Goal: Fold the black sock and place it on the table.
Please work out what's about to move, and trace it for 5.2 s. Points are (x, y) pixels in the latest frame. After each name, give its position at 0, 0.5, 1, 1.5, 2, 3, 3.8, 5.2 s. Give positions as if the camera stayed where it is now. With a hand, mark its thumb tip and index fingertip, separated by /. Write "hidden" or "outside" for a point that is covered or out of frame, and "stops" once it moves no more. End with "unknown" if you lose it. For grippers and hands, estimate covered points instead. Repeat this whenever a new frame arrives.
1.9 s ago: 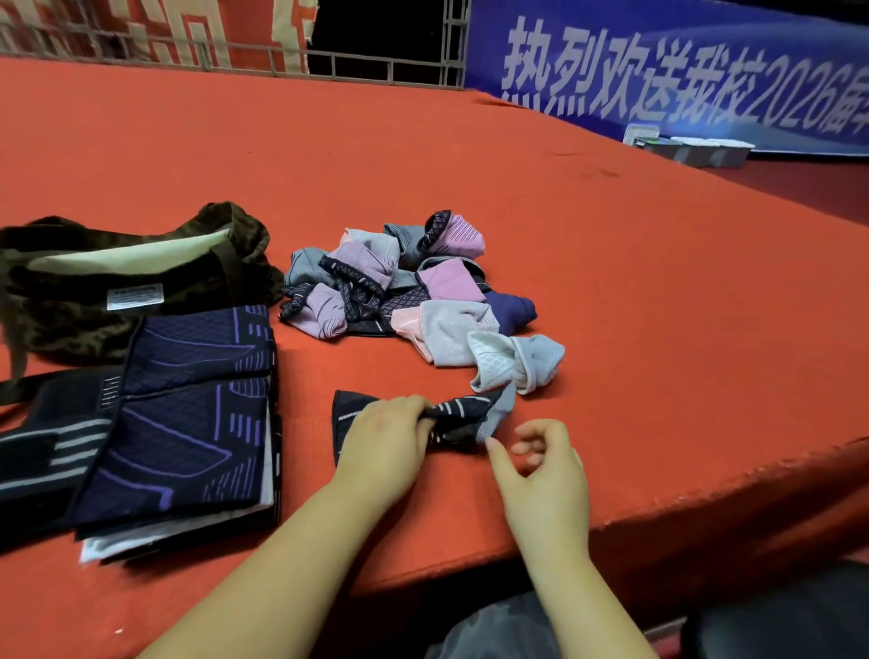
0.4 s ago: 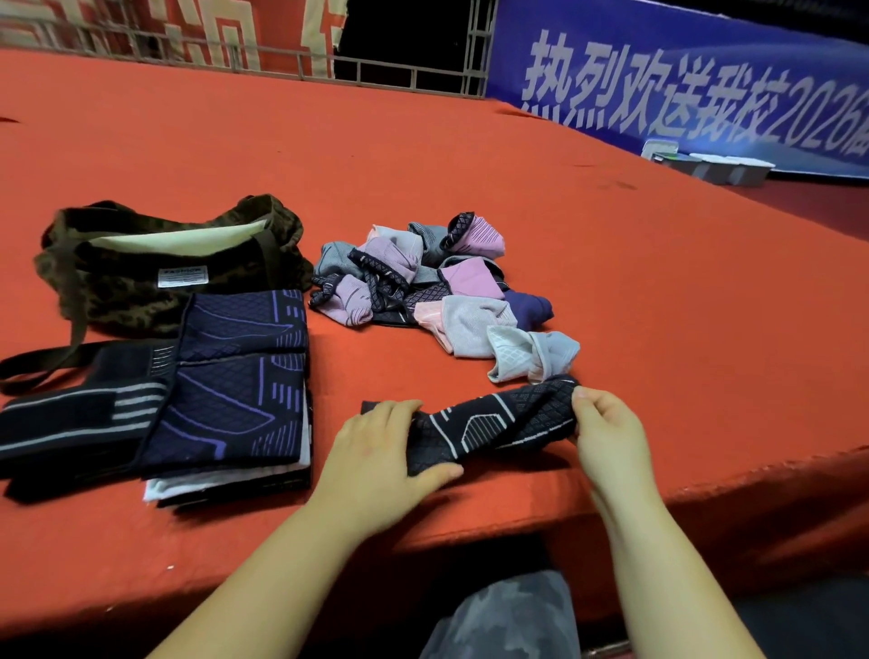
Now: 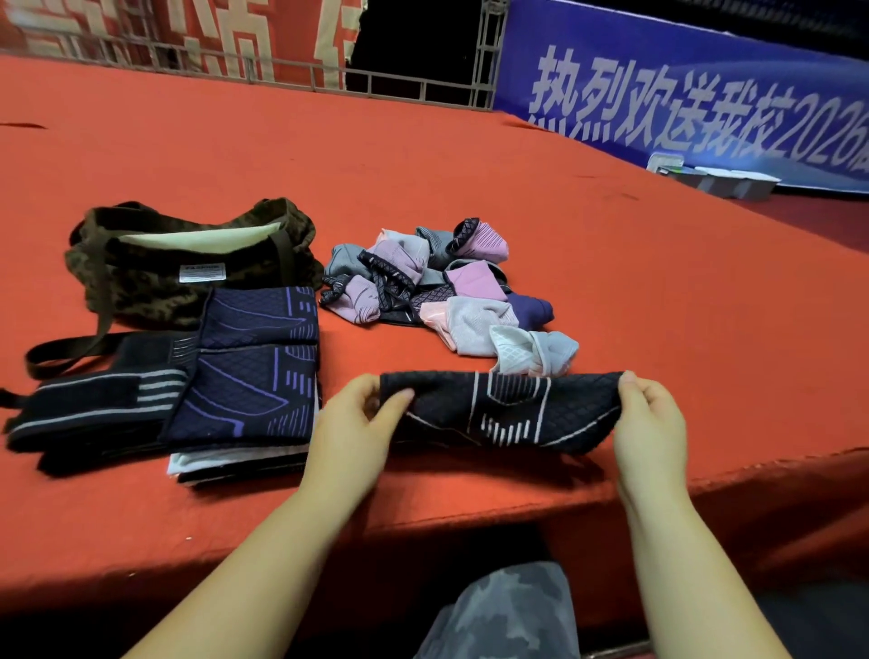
black sock with white pattern: (502, 409) (459, 434) (460, 435) (461, 434) (462, 407) (481, 436) (399, 330) (243, 394)
left hand: (405, 394)/(404, 399) (425, 416)/(407, 362) (443, 436)/(427, 390) (384, 448)/(397, 404) (412, 415)/(408, 381) (453, 420)/(425, 401) (349, 306)/(380, 315) (217, 378)/(166, 392)
right hand: (627, 369)/(608, 383) (495, 407)/(498, 387) (503, 434)/(517, 399) (399, 505)/(405, 431) (446, 416)/(440, 403) (500, 442)/(527, 440) (440, 304)/(451, 280) (274, 381)/(293, 336)

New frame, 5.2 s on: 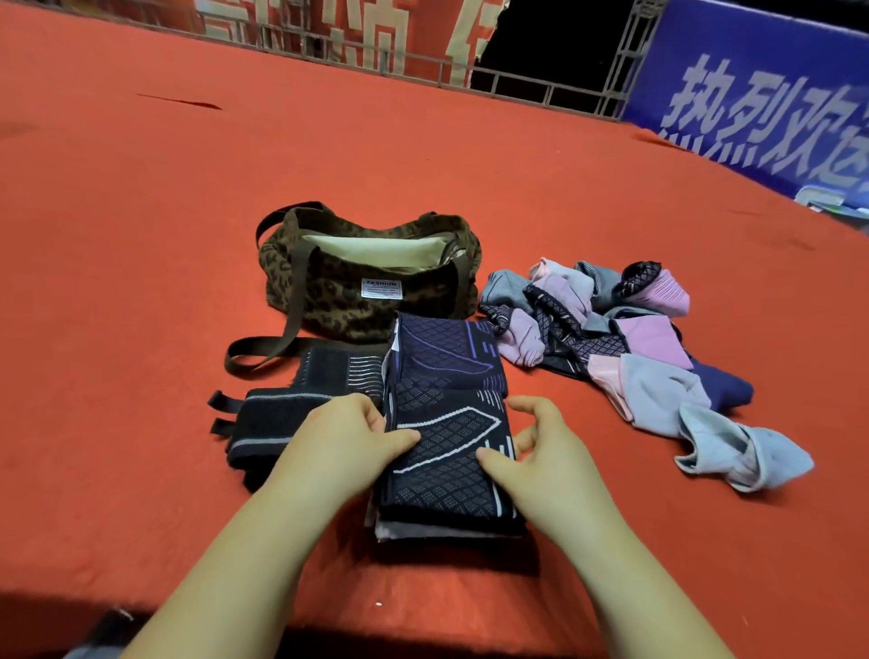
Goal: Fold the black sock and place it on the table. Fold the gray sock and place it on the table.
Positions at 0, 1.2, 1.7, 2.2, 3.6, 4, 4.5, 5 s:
light gray sock: (741, 452) (741, 452) (741, 452) (730, 445) (736, 472) (701, 480) (687, 503) (690, 513)
left hand: (419, 427)/(376, 437) (452, 458)/(439, 389) (666, 495)/(664, 435) (718, 471)/(712, 404) (651, 408)/(655, 416) (627, 433)/(634, 475) (713, 533)/(691, 465) (712, 484)/(715, 478)
right hand: (479, 445)/(500, 394) (471, 470)/(457, 400) unknown

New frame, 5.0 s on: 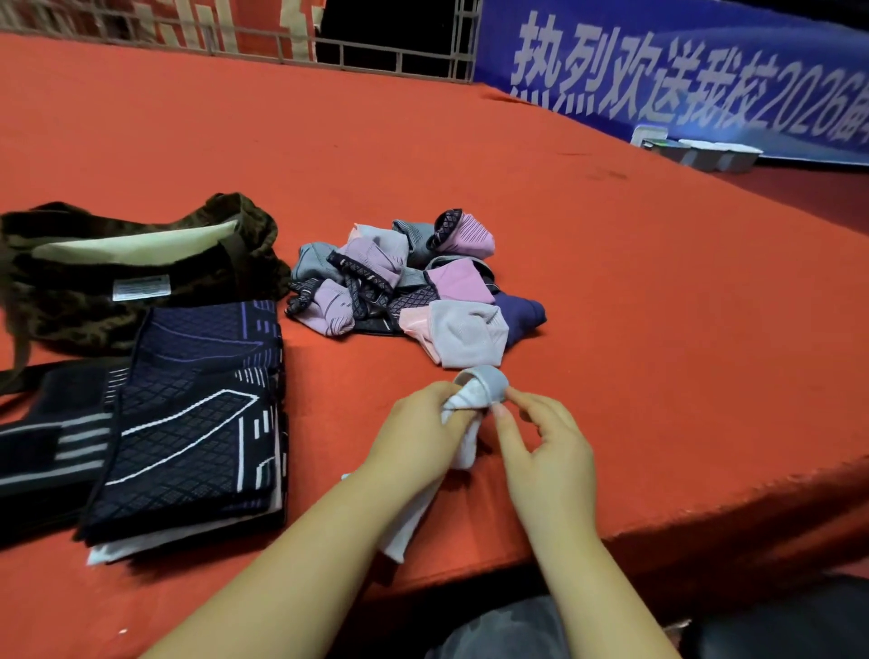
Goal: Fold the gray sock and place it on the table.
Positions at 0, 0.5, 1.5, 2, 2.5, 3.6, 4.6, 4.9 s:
light gray sock: (459, 435) (466, 456) (432, 434) (456, 404) (449, 402) (444, 373) (445, 415) (446, 402)
left hand: (471, 403)/(478, 397) (476, 427)/(490, 412) (411, 350)/(435, 358) (418, 319)/(444, 328) (461, 383)/(465, 325) (428, 380)/(438, 346) (422, 378)/(440, 338) (388, 352)/(397, 325)
right hand: (500, 415)/(497, 395) (502, 390)/(497, 408) (482, 363)/(490, 356) (525, 275)/(499, 293) (499, 279)/(472, 305) (474, 367)/(514, 369) (458, 368)/(467, 407) (480, 400)/(501, 401)

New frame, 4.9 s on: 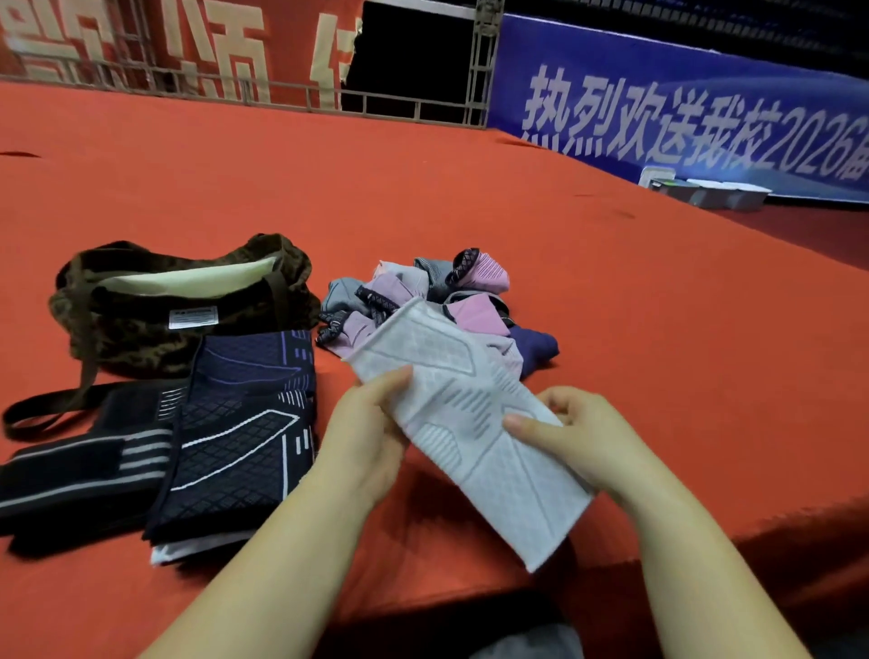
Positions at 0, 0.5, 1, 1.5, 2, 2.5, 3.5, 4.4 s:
light gray sock: (470, 425) (452, 479) (465, 480) (486, 480) (505, 474) (476, 470) (467, 484) (353, 350)
left hand: (418, 379)/(426, 355) (418, 486)/(400, 410) (444, 482)/(422, 431) (469, 490)/(481, 448) (557, 513)/(576, 478) (420, 466)/(437, 462) (416, 483)/(427, 446) (286, 362)/(295, 320)
right hand: (500, 424)/(519, 426) (448, 456)/(453, 425) (469, 483)/(475, 440) (543, 489)/(577, 488) (572, 459)/(579, 456) (445, 506)/(425, 465) (489, 484)/(508, 466) (370, 350)/(361, 331)

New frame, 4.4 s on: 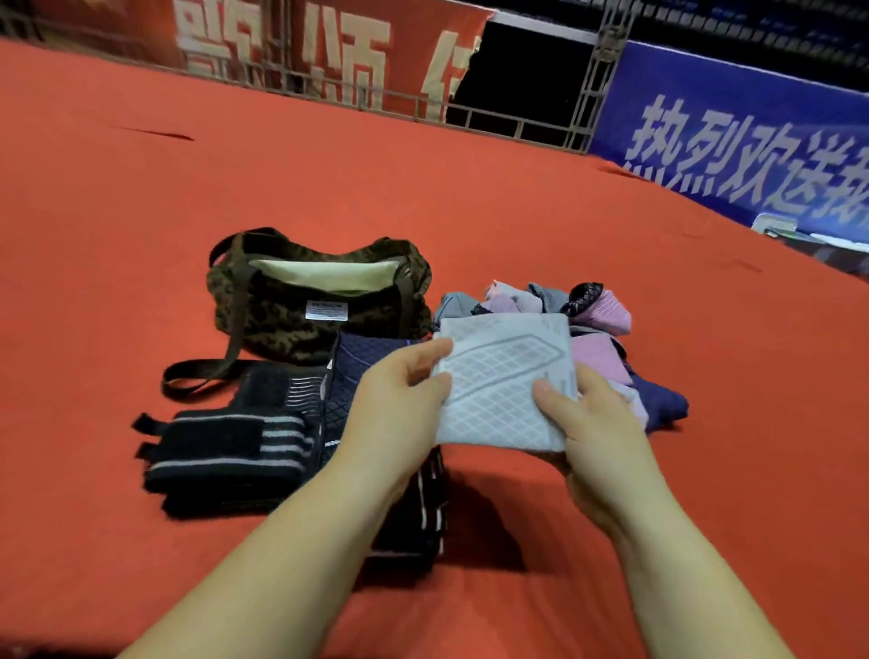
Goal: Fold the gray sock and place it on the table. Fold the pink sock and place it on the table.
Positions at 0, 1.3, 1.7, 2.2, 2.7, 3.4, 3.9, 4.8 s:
light gray sock: (504, 380) (382, 378) (377, 365) stops
pink sock with gray lining: (629, 401) (629, 401) (629, 401) (629, 401) (604, 403) (611, 507) (642, 540) (630, 532)
left hand: (442, 381)/(455, 340) (361, 380)/(367, 348) (452, 368)/(468, 352) (563, 434)/(563, 392) (566, 417)/(556, 423) (546, 460)/(551, 476) (600, 488)/(601, 489) (536, 440)/(547, 457)
right hand: (527, 385)/(521, 363) (402, 377)/(395, 349) (484, 402)/(497, 366) (571, 439)/(585, 412) (603, 435)/(600, 443) (638, 484)/(625, 498) (648, 511)/(627, 513) (709, 513)/(697, 536)

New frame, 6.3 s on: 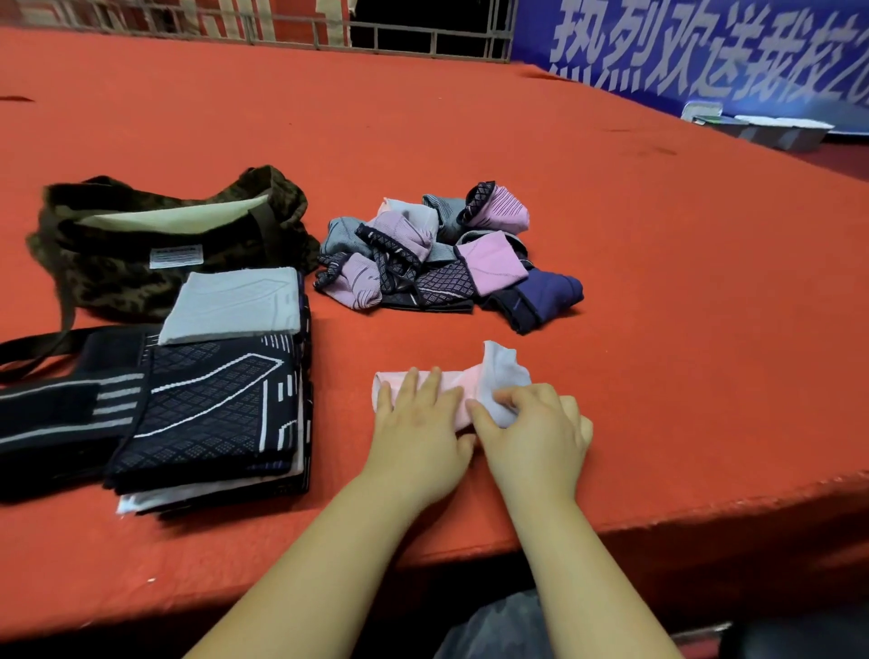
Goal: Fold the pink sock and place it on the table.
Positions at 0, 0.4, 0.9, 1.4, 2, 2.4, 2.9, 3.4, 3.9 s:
pink sock with gray lining: (468, 390) (484, 385) (483, 408) (475, 430) (511, 447) (509, 469) (501, 492) (413, 559) (429, 569)
left hand: (473, 422)/(458, 378) (418, 373)/(423, 376) (454, 372)/(456, 374) (411, 398)/(419, 401) (421, 401)/(404, 381) (444, 548)/(430, 512) (362, 527)/(360, 537) (254, 499)/(267, 488) (241, 499)/(211, 475)
right hand: (471, 407)/(492, 399) (554, 380)/(554, 379) (525, 386)/(589, 358) (576, 399)/(570, 392) (674, 420)/(671, 369) (620, 472)/(643, 447) (657, 469)/(667, 429) (558, 545)/(550, 479) (606, 486)/(589, 432)

